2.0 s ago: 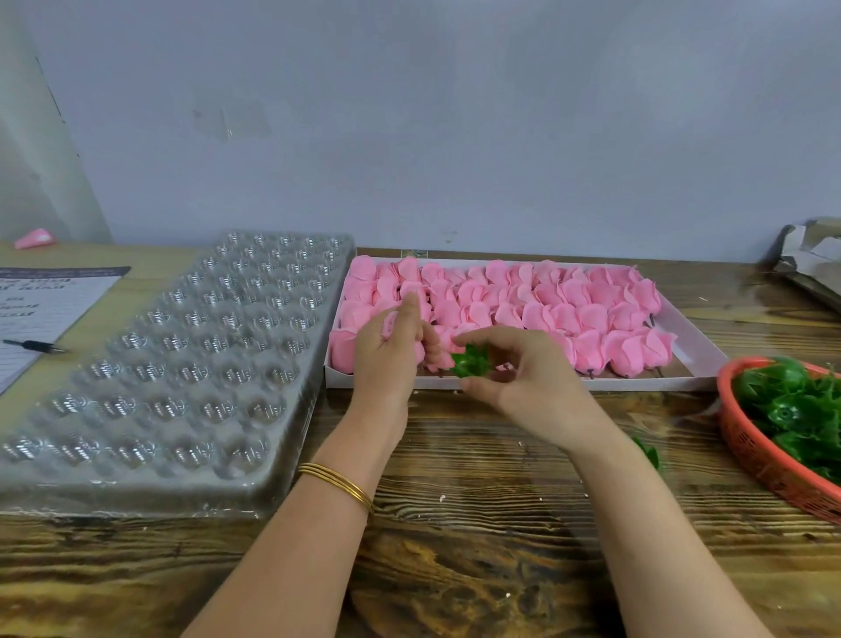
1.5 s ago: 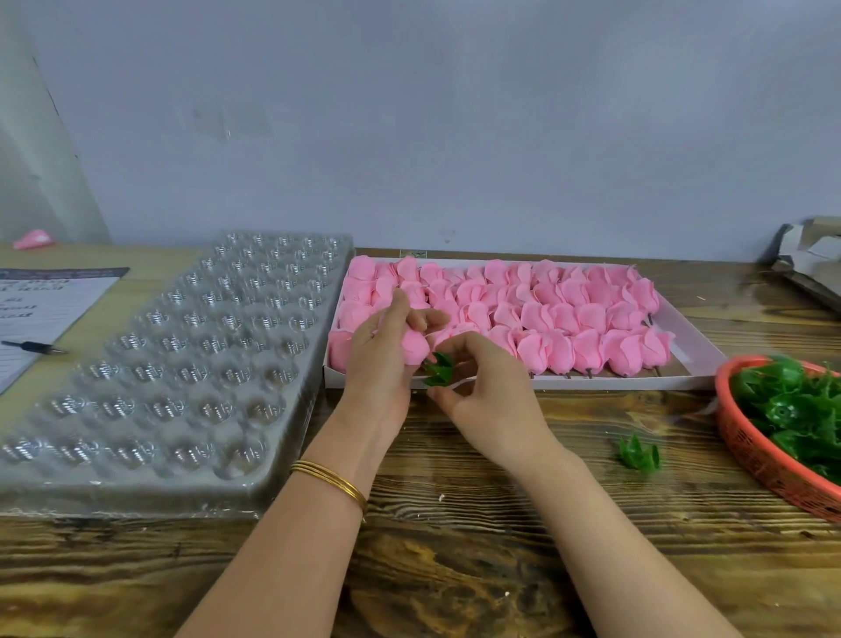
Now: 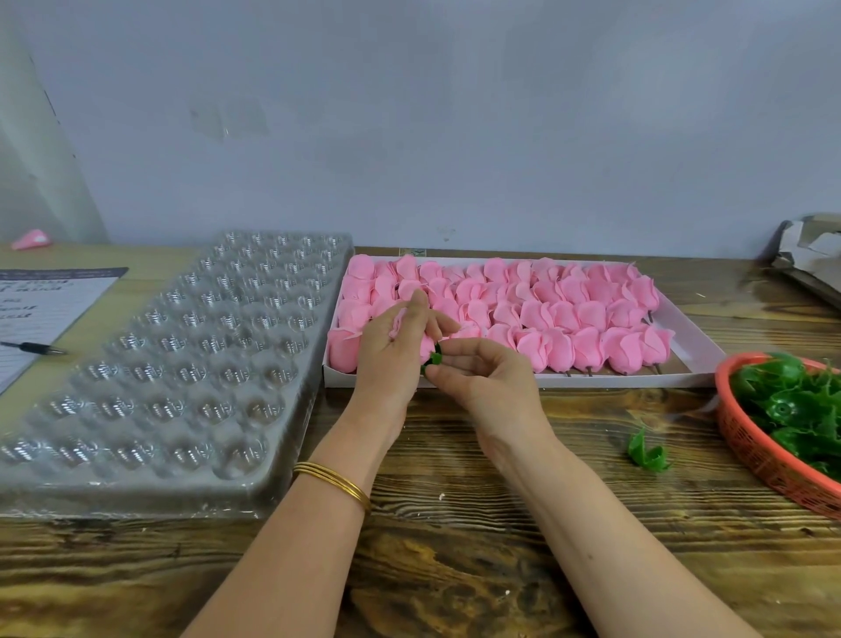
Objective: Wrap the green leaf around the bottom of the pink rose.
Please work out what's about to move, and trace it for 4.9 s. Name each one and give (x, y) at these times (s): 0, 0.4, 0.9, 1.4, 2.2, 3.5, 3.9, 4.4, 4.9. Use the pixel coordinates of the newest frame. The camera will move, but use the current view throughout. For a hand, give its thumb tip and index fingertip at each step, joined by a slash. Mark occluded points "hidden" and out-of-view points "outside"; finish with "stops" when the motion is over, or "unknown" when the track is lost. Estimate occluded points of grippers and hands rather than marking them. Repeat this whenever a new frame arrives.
left hand: (421, 290)/(442, 341) (424, 292)/(445, 345) (420, 291)/(438, 339) (419, 288)/(435, 339) (414, 286)/(437, 330) (425, 289)/(450, 326) (418, 287)/(447, 320) (426, 292)/(459, 316) (422, 295)/(434, 343)
right hand: (424, 377)/(434, 349) (435, 380)/(432, 348) (434, 362)/(431, 348) (425, 368)/(430, 347) (426, 363)/(420, 350) (423, 362)/(412, 348) (426, 356)/(413, 353) (421, 368)/(408, 343) (419, 365)/(408, 347)

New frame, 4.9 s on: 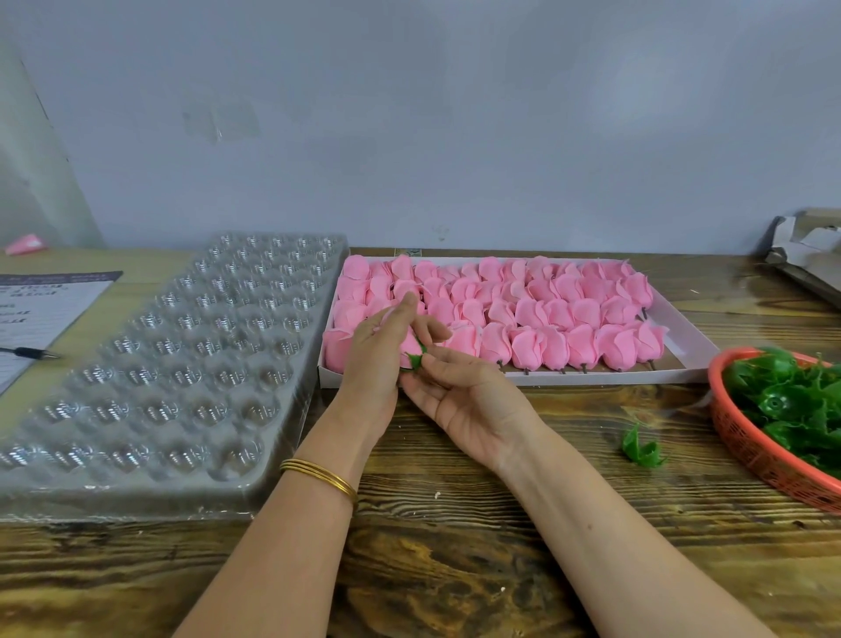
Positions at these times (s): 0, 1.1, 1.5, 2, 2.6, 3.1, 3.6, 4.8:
pink artificial rose: (406, 341) (410, 343) (408, 346) (412, 349) (417, 351) (418, 352) (424, 326) (414, 336)
green leaf calyx: (415, 360) (416, 362) (412, 368) (412, 375) (413, 383) (415, 389) hidden hidden
left hand: (416, 294)/(427, 342) (428, 299)/(440, 345) (432, 301)/(427, 351) (439, 308)/(432, 356) (451, 318)/(476, 346) (455, 323)/(477, 339) (463, 325)/(453, 308) (467, 335)/(469, 342)
right hand: (413, 365)/(402, 347) (416, 369)/(410, 338) (415, 367)/(409, 350) (414, 371)/(405, 349) (417, 382)/(406, 338) (415, 385)/(407, 338) (425, 359)/(427, 335) (424, 376)/(426, 329)

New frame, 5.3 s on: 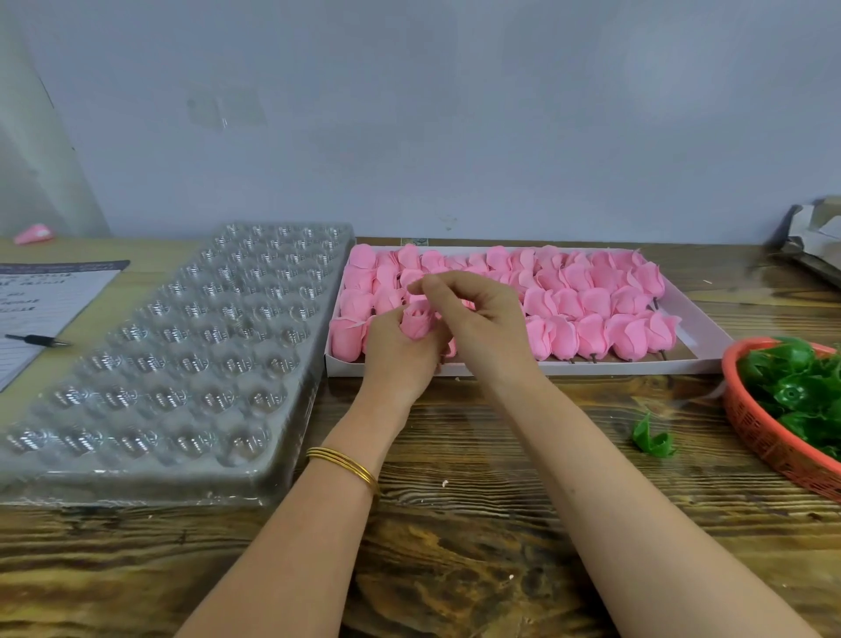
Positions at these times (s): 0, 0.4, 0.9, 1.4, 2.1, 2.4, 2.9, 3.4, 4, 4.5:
pink artificial rose: (418, 320) (415, 326) (426, 320) (430, 323) (429, 324) (431, 324) (434, 331) (435, 328) stops
left hand: (444, 309)/(458, 331) (422, 313)/(440, 333) (428, 319)/(442, 312) (471, 328)/(470, 325) (477, 345)/(476, 342) (472, 343)/(480, 335) (475, 332)/(490, 331) (467, 338)/(480, 345) (453, 334)/(473, 337) (456, 332)/(476, 329)
right hand: (430, 282)/(414, 290) (396, 293)/(386, 308) (388, 317)/(393, 298) (434, 290)/(419, 288) (433, 323)/(414, 305) (436, 336)/(415, 307) (420, 314)/(417, 311) (415, 325)/(413, 309) (410, 329)/(406, 307) (410, 329)/(413, 310)

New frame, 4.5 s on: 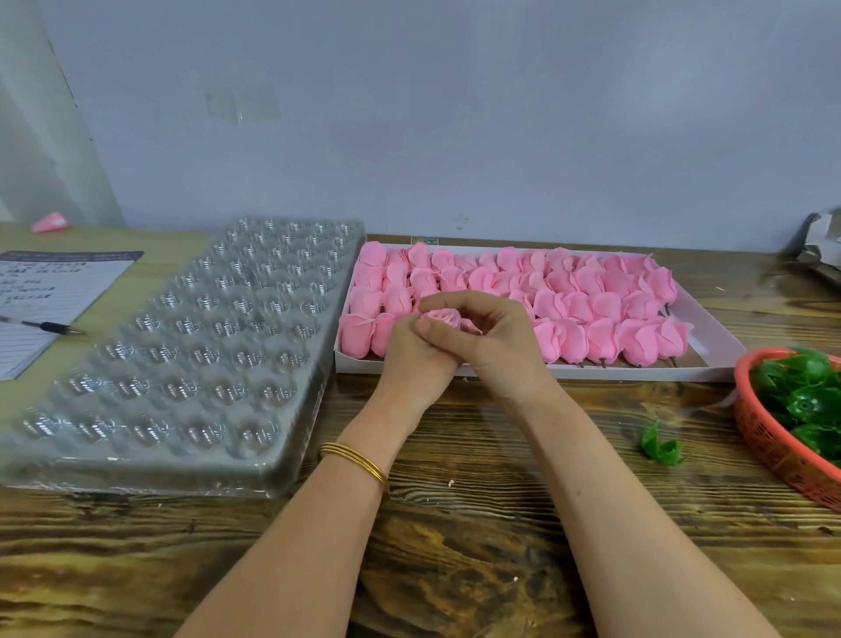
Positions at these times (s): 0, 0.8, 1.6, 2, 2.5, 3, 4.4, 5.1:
pink artificial rose: (443, 321) (429, 318) (426, 320) (432, 322) (437, 330) stops
left hand: (465, 332)/(486, 330) (443, 327)/(453, 336) (455, 330)/(467, 321) (465, 323)/(467, 328) (451, 332)/(478, 338) (452, 321)/(470, 338) (487, 344)/(491, 335) (482, 340)/(481, 347)
right hand: (420, 328)/(424, 309) (410, 323)/(406, 300) (440, 311)/(407, 293) (452, 301)/(429, 298) (430, 308)/(434, 317) (415, 317)/(416, 303) (448, 280)/(403, 305) (432, 316)/(418, 308)

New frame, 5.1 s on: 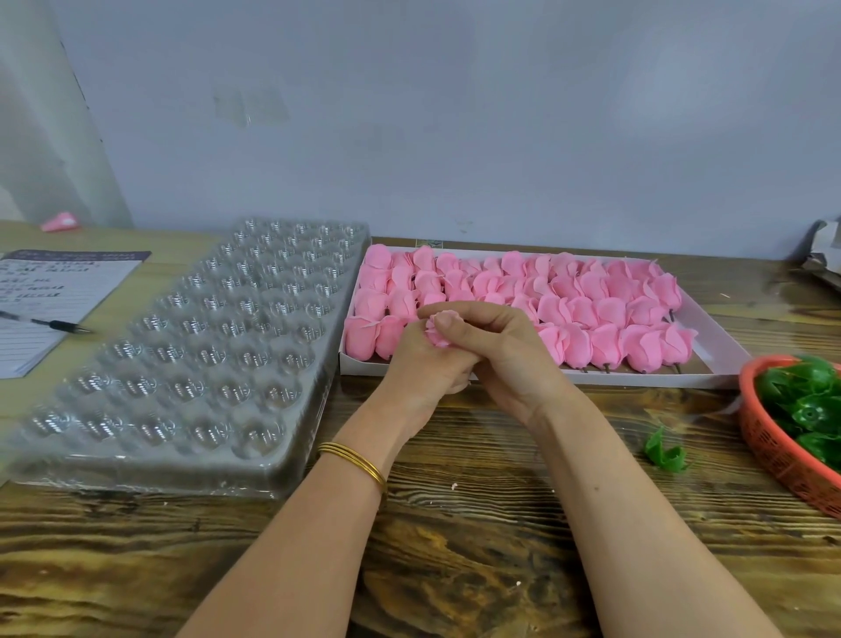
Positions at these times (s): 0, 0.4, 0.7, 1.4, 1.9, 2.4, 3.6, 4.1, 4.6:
pink artificial rose: (443, 329) (445, 327) (452, 335) (454, 336) (452, 334) (453, 332) (464, 341) (471, 355) (475, 351)
left hand: (486, 343)/(485, 350) (480, 352)/(491, 350) (489, 341)/(503, 346) (468, 326)/(480, 340) (474, 325)/(479, 356) (472, 329)/(481, 346) (500, 358)/(508, 346) (512, 392)/(494, 388) (509, 398)/(508, 383)
right hand: (437, 320)/(423, 311) (431, 342)/(419, 318) (442, 302)/(428, 302) (419, 318)/(414, 314) (411, 326)/(426, 311) (418, 330)/(438, 296) (460, 290)/(441, 295) (439, 327)/(423, 335) (427, 373)/(412, 342)

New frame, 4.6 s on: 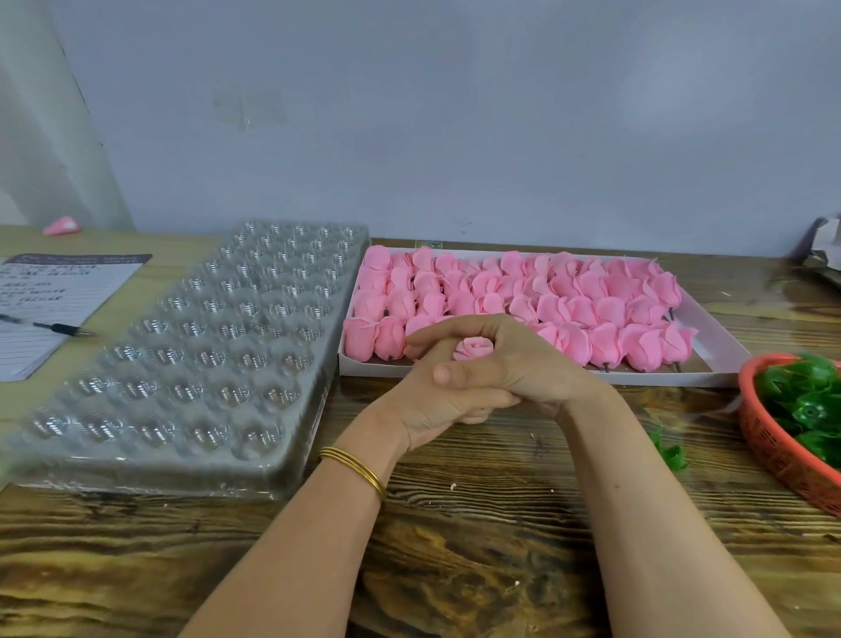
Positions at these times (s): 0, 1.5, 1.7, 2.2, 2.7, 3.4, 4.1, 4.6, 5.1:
pink artificial rose: (473, 351) (426, 323) (414, 316) (406, 312) (413, 314) (419, 309) (423, 319) (423, 329) (420, 325)
left hand: (508, 398)/(506, 382) (459, 324)/(470, 330) (459, 320)/(469, 319) (457, 317)/(435, 326) (464, 320)/(451, 317) (475, 314)/(439, 263) (441, 305)/(444, 279) (448, 325)/(454, 302) (438, 312)/(442, 300)
right hand: (425, 374)/(410, 343) (425, 324)/(424, 300) (454, 321)/(434, 302) (424, 354)/(411, 339) (423, 353)/(415, 334) (430, 350)/(413, 329) (442, 348)/(425, 327) (448, 354)/(433, 312) (431, 340)/(435, 304)

